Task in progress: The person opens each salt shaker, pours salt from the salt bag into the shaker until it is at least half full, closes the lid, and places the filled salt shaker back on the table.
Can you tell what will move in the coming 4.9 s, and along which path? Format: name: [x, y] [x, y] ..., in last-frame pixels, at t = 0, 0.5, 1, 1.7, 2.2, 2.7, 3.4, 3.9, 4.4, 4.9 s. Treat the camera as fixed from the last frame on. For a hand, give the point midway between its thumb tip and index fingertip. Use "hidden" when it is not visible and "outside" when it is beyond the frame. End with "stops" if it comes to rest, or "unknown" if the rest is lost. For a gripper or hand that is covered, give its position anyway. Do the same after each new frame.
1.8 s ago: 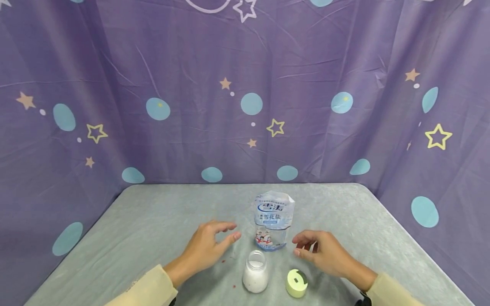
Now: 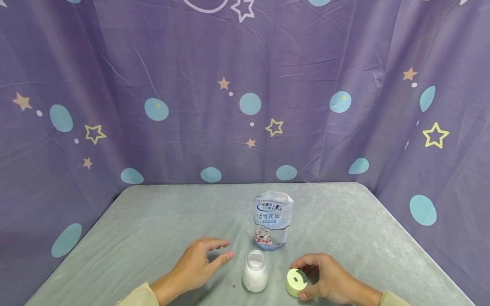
light green shaker lid: [296, 282] [296, 280] [294, 274] [290, 266] [288, 263] [285, 260] [279, 256] [270, 253] [264, 253] [261, 255]
left hand: [226, 248] [227, 253] [233, 265] [243, 271] [249, 271] [254, 274] stops
right hand: [289, 283] [289, 281] [288, 274] [284, 266] [282, 262] [280, 260] [272, 255] [263, 253] [256, 253] [253, 254]

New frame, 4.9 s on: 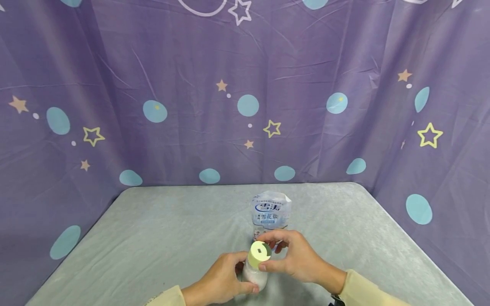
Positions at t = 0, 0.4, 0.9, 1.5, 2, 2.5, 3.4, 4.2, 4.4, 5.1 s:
light green shaker lid: [260, 255] [258, 256] [260, 256] [267, 257] [274, 258] [276, 259] stops
right hand: [252, 254] [250, 256] [251, 257] [260, 258] [267, 259] [268, 260] [270, 258] [270, 260] stops

